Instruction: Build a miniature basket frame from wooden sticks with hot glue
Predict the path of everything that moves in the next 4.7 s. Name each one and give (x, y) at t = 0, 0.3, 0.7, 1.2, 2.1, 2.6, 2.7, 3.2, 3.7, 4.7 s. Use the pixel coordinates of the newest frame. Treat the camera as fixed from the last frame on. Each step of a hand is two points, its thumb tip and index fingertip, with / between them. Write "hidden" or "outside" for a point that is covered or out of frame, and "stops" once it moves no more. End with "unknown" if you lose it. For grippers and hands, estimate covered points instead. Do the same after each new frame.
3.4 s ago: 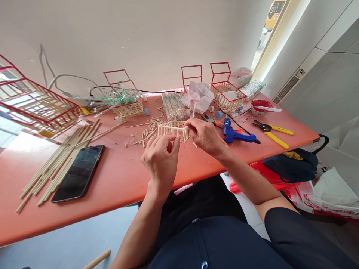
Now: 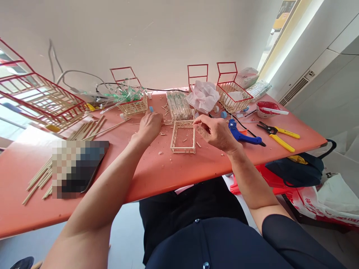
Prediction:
short wooden stick: hidden (156, 112) (157, 120) (165, 137) (177, 151) stops
left hand: (159, 125)/(162, 126) (156, 116)/(156, 114) (159, 117)/(152, 119) (167, 137)/(160, 127) (175, 150)/(177, 152) stops
right hand: (194, 126)/(195, 128) (200, 117)/(199, 124) (198, 118)/(198, 124) (195, 122)/(195, 126) (193, 129)/(191, 132) (195, 132)/(191, 136) (194, 134)/(191, 138) (193, 138)/(193, 143) stops

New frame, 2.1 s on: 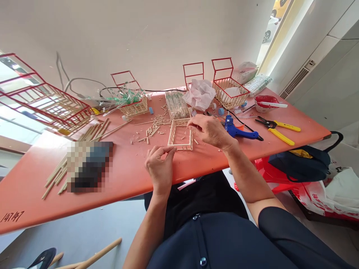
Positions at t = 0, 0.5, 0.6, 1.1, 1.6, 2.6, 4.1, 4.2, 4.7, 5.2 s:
short wooden stick: hidden hidden hidden hidden hidden hidden hidden (147, 123) (147, 134) (158, 137)
left hand: (173, 147)/(175, 149) (173, 148)/(174, 149) (173, 148)/(175, 149) (174, 148)/(174, 148) (171, 146)/(172, 148) (172, 147)/(173, 149) (148, 128)/(149, 129) (145, 127)/(147, 126) (149, 138)/(149, 132) (161, 136)/(156, 137)
right hand: (190, 126)/(188, 129) (191, 130)/(189, 133) (191, 131)/(188, 135) (189, 135)/(191, 140) (189, 134)/(190, 139) (189, 135)/(191, 141) (193, 131)/(187, 132) (192, 132)/(187, 133) (192, 134)/(188, 135) (184, 133)/(187, 135)

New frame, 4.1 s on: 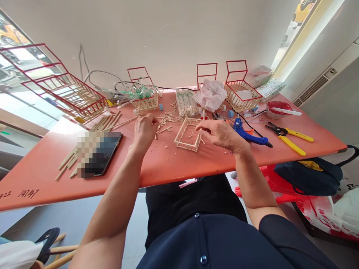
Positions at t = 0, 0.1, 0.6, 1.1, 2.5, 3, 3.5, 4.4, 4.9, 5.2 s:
short wooden stick: hidden (157, 120) (158, 129) (169, 134) (176, 135) (176, 135) (174, 135) (184, 135) (188, 137) (188, 138)
left hand: (157, 125)/(158, 126) (155, 123)/(157, 122) (159, 134)/(159, 128) (171, 133)/(166, 134) (175, 133)/(175, 137) (175, 133)/(175, 137) (175, 133)/(173, 136) (186, 131)/(180, 135) (189, 133)/(185, 137) (189, 136)/(185, 139)
right hand: (201, 131)/(195, 132) (201, 133)/(195, 133) (200, 134)/(196, 135) (193, 132)/(195, 135) (192, 133)/(195, 136) (192, 133)/(195, 136) (193, 134)/(195, 136) (187, 143)/(191, 140) (190, 141)/(190, 143) (191, 140)/(193, 145)

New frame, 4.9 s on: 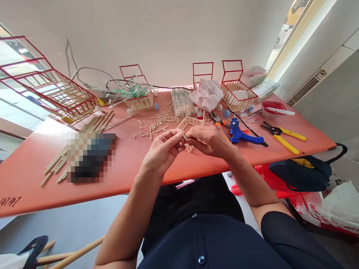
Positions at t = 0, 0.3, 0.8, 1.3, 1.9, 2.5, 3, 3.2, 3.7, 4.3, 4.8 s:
blue hot glue gun: (241, 134) (241, 134) (241, 134) (241, 134) (241, 134) (241, 134) (241, 134) (241, 134) (241, 134) (237, 132) (254, 101)
short wooden stick: (185, 137) (184, 138) (160, 148) (155, 150) (145, 143) (146, 149) (151, 137) (148, 135) (147, 135) (160, 110) (164, 116)
left hand: (186, 133)/(182, 137) (186, 136)/(181, 140) (161, 149)/(157, 147) (154, 149)/(154, 150) (145, 144)/(145, 146) (146, 149)/(147, 154) (145, 149)/(144, 156) (140, 148)/(141, 154) (143, 136)/(143, 138) (166, 110)/(158, 112) (168, 119)/(163, 117)
right hand: (186, 141)/(187, 144) (187, 140)/(189, 146) (194, 134)/(189, 140) (191, 133)/(184, 133) (190, 133)/(185, 132) (191, 134)/(185, 134) (191, 134)/(185, 134) (190, 134)/(186, 134) (199, 116)/(198, 126) (244, 138)/(239, 126) (244, 114)/(247, 106)

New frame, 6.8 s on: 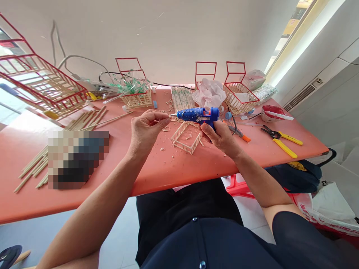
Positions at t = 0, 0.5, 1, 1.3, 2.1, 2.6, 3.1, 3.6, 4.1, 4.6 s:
blue hot glue gun: (200, 116) (200, 117) (203, 116) (203, 119) (204, 119) (203, 119) (231, 108) (250, 115) (238, 138) (245, 139)
short wooden stick: (172, 116) (171, 116) (163, 115) (164, 112) (165, 112) (165, 113) (160, 113) (160, 116) (158, 119) (158, 138)
left hand: (171, 120)/(169, 118) (170, 119)/(169, 117) (167, 111)/(160, 118) (167, 107)/(161, 113) (167, 108)/(162, 114) (168, 107)/(164, 115) (162, 105)/(158, 115) (163, 109)/(158, 119) (162, 114)/(157, 122) (162, 138)/(155, 138)
right hand: (200, 124)/(203, 134) (199, 125)/(204, 135) (202, 125)/(201, 131) (201, 129)/(202, 134) (201, 129)/(208, 136) (200, 129)/(207, 136) (225, 120)/(224, 113) (247, 123)/(248, 114) (244, 146)/(240, 133) (199, 144)/(187, 143)

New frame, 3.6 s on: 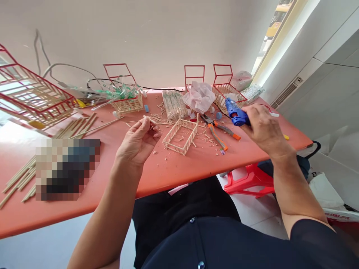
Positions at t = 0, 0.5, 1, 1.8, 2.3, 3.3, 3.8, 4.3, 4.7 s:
small wooden stick basket frame: (180, 137) (180, 137) (179, 136) (172, 133) stops
blue hot glue gun: (237, 114) (229, 136) (232, 136) stops
short wooden stick: (150, 120) (148, 122) (149, 141) (160, 133) (163, 134) stops
left hand: (152, 112)/(148, 122) (152, 117)/(147, 125) (153, 140)/(147, 142) (159, 133)/(156, 133) (162, 134)/(159, 135) (159, 135)/(163, 140) (160, 134)/(162, 143) (160, 133)/(161, 134) (160, 134)/(163, 133)
right hand: (235, 121)/(237, 113) (236, 143)/(231, 131) (191, 144)/(179, 145) (180, 134)/(177, 134) (179, 136)/(176, 135) (177, 138)/(180, 138) stops

